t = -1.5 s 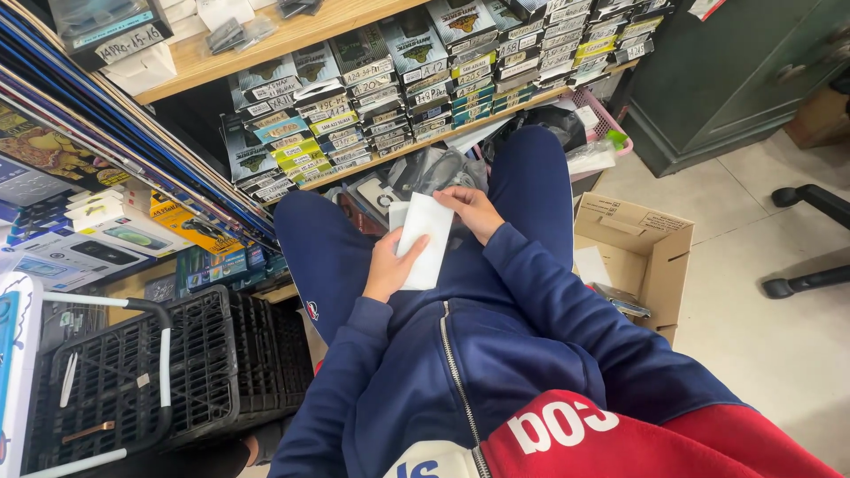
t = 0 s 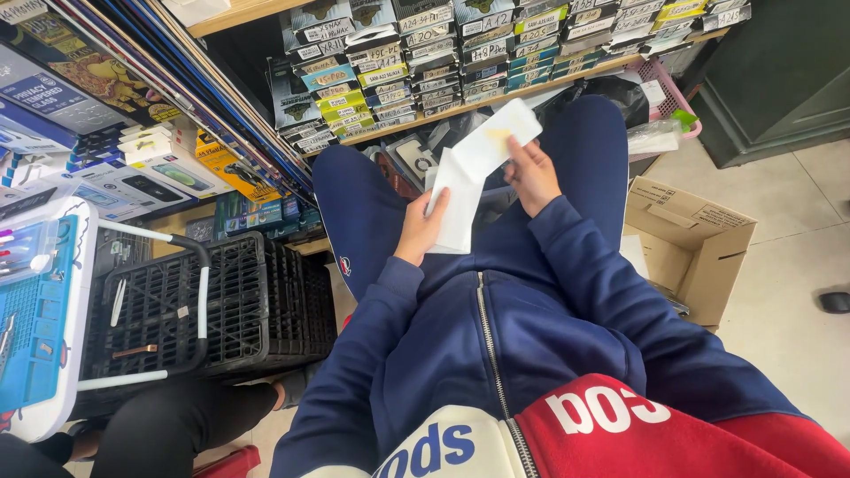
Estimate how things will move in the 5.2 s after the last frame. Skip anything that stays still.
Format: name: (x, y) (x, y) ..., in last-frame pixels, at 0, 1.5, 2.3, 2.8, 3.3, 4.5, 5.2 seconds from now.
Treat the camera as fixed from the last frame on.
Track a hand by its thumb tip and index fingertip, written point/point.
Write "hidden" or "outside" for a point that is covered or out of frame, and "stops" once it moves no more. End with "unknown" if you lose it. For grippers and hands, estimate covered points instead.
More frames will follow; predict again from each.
white screen protector with gold logo: (497, 139) (474, 165) (469, 164) (463, 160) (455, 156) (468, 161) (476, 162)
white paper sleeve: (454, 206) (453, 225) (451, 222) (449, 220) (446, 217) (449, 226) (455, 222)
left hand: (451, 189)/(454, 195) (454, 190)/(458, 198) (448, 189)/(450, 188) (447, 186)/(447, 183) (439, 183)/(442, 181) (446, 191)/(447, 190) (453, 187)/(457, 187)
right hand: (507, 136)/(501, 142) (461, 182)/(452, 166) (479, 161)/(480, 135) (487, 151)/(486, 129) (474, 162)/(465, 150) (468, 174)/(456, 158) (487, 153)/(488, 126)

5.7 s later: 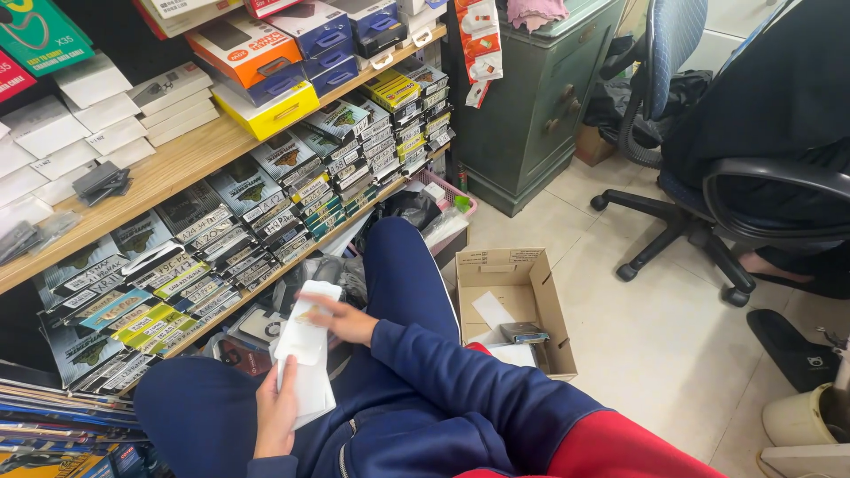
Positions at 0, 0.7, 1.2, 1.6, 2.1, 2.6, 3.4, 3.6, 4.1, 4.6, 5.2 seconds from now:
white screen protector with gold logo: (308, 323) (310, 319) (303, 321) (302, 321) (293, 322) (279, 323) (304, 321) (309, 324) (308, 321) (300, 323) (293, 322)
stack of white sleeves: hidden hidden (271, 351) (271, 354) (262, 359) (252, 364) (270, 353) (276, 354) (275, 353) (269, 355) hidden
left hand: (290, 358)/(301, 354) (295, 359)/(297, 354) (293, 355)/(297, 349) (288, 356)/(293, 351) (284, 355)/(289, 349) (273, 357)/(277, 349) (291, 356)/(297, 350) (297, 355)/(302, 350) (293, 356)/(299, 351) (290, 355)/(293, 348) (285, 355)/(289, 348)
right hand: (308, 316)/(295, 299) (310, 321)/(302, 298) (304, 314)/(304, 282) (302, 322)/(299, 298) (301, 321)/(295, 302) (301, 356)/(291, 361) (301, 320)/(294, 302) (304, 314)/(301, 288) (309, 311)/(305, 287) (309, 311)/(303, 288) (314, 304)/(309, 283)

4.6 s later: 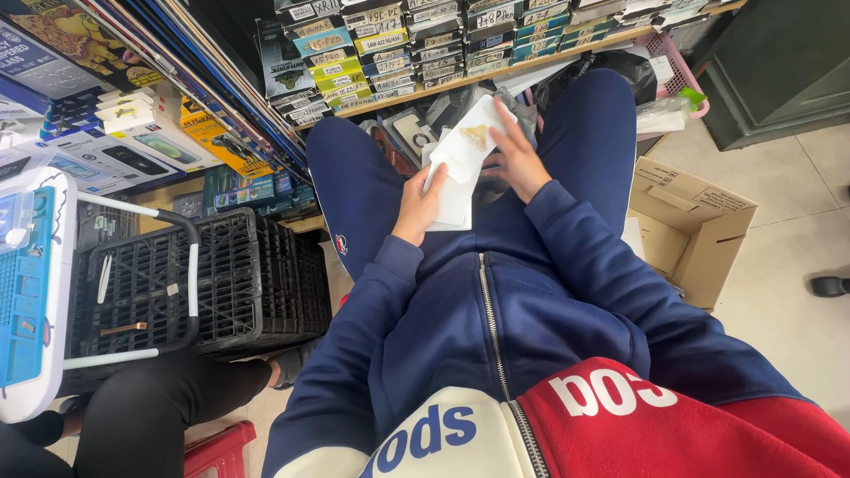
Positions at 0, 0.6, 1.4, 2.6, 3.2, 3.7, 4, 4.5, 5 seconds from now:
white screen protector with gold logo: (470, 139) (464, 135) (453, 127) (481, 141) (506, 117) (485, 134) (480, 145) (456, 198) hidden
white paper sleeve: (453, 202) (451, 200) (445, 195) (458, 203) (454, 205) (456, 206) (455, 207) (456, 203) (647, 110)
stack of white sleeves: (430, 155) hidden hidden (437, 159) (435, 159) (436, 160) (435, 159) (434, 158) (455, 189)
left hand: (450, 166)/(451, 162) (445, 163)/(446, 159) (437, 157)/(436, 154) (467, 177)/(461, 173) (459, 172)/(460, 178) (459, 171)/(461, 178) (460, 170)/(461, 176) (447, 169)/(455, 176) (451, 167)/(470, 171)
right hand: (487, 131)/(488, 105) (494, 127)/(496, 102) (465, 161)/(452, 161) (486, 132)/(484, 130) (525, 116)/(519, 117) (494, 124)/(489, 125) (489, 135)/(497, 112) (467, 163)/(469, 153) (704, 107)/(698, 106)

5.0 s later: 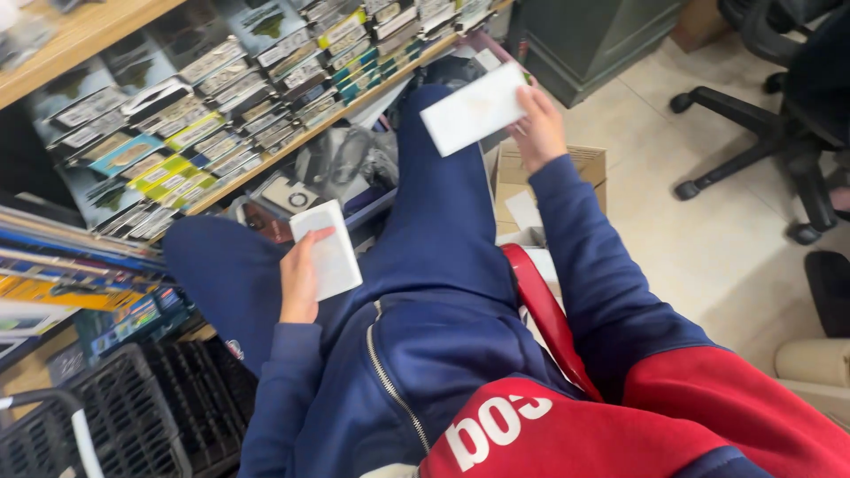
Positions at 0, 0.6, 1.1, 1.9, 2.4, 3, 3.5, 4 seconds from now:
white paper sleeve: (475, 109) (544, 225) (542, 265) hidden hidden hidden hidden hidden
stack of white sleeves: (327, 250) (332, 248) (330, 247) (321, 248) (326, 272) stops
black screen protector with gold logo: hidden hidden hidden hidden hidden hidden (341, 178) (335, 195)
white paper sleeve: hidden hidden hidden hidden (332, 228) (336, 237) (328, 235) (337, 256)
left hand: (312, 231)/(335, 226) (317, 228)/(338, 225) (317, 227)/(338, 224) (320, 241)/(310, 220) (328, 232)/(314, 220) (333, 235)/(334, 236) (325, 233)/(329, 239) (324, 230)/(332, 234)
right hand: (517, 93)/(513, 92) (570, 209)/(576, 208) (558, 266)/(564, 266) (341, 174)/(341, 180) (341, 187)/(339, 181) (336, 197)/(341, 202) (342, 174)/(350, 186) (343, 169)/(346, 176)

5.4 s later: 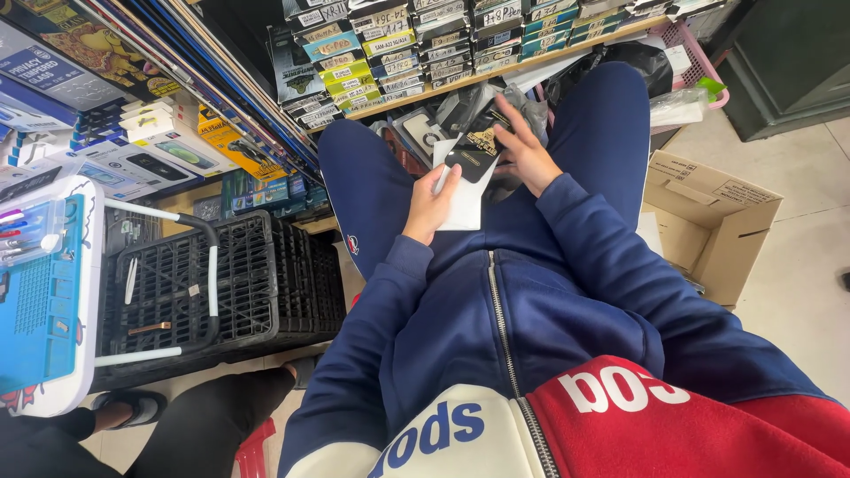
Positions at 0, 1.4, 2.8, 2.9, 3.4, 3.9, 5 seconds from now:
black screen protector with gold logo: (482, 141) (475, 135) (466, 136) (469, 138) (477, 139) (474, 138) (461, 132)
left hand: (461, 164)/(465, 176) (462, 162)/(456, 172) (451, 164)/(454, 170) (451, 164)/(454, 169) (454, 170)/(458, 177) (453, 170)/(456, 174) (436, 162)/(438, 164)
right hand: (488, 131)/(491, 100) (492, 148)/(483, 119) (460, 161)/(451, 137) (453, 168)/(440, 154) (455, 173)/(444, 153) (459, 168)/(447, 153) (471, 146)/(456, 143)

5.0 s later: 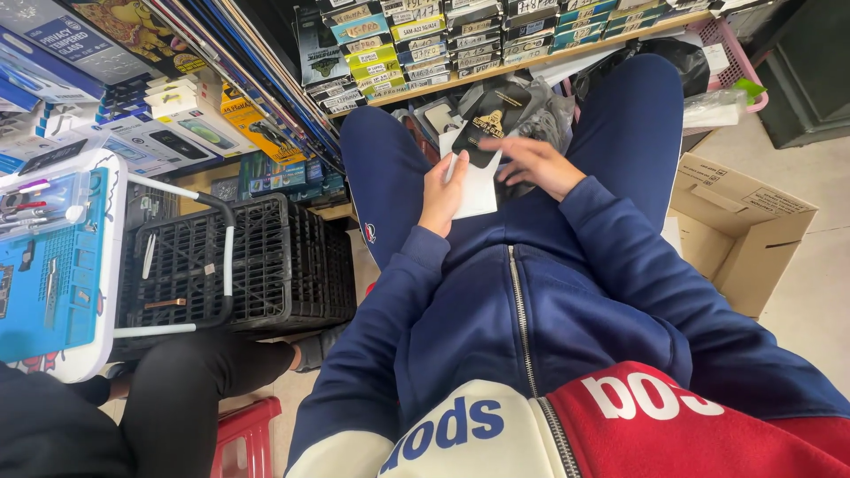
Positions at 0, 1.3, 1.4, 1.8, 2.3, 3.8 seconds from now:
stack of white sleeves: (469, 190) (476, 197) (476, 197) (475, 196) (471, 149) (466, 150)
black screen protector with gold logo: (491, 125) (507, 135) (506, 135) (506, 134) (509, 145) (516, 134)
white paper sleeve: (477, 186) (485, 193) (484, 193) (484, 192) (484, 203) (487, 194)
left hand: (463, 154)/(464, 156) (484, 160)/(488, 166) (481, 162)/(485, 167) (480, 159)/(487, 164) (495, 155)/(499, 167) (483, 162)/(492, 168)
right hand: (502, 139)/(486, 136) (522, 121)/(532, 88) (507, 136)/(509, 102) (529, 115)/(540, 90) (519, 126)/(514, 129) (525, 126)/(537, 100)

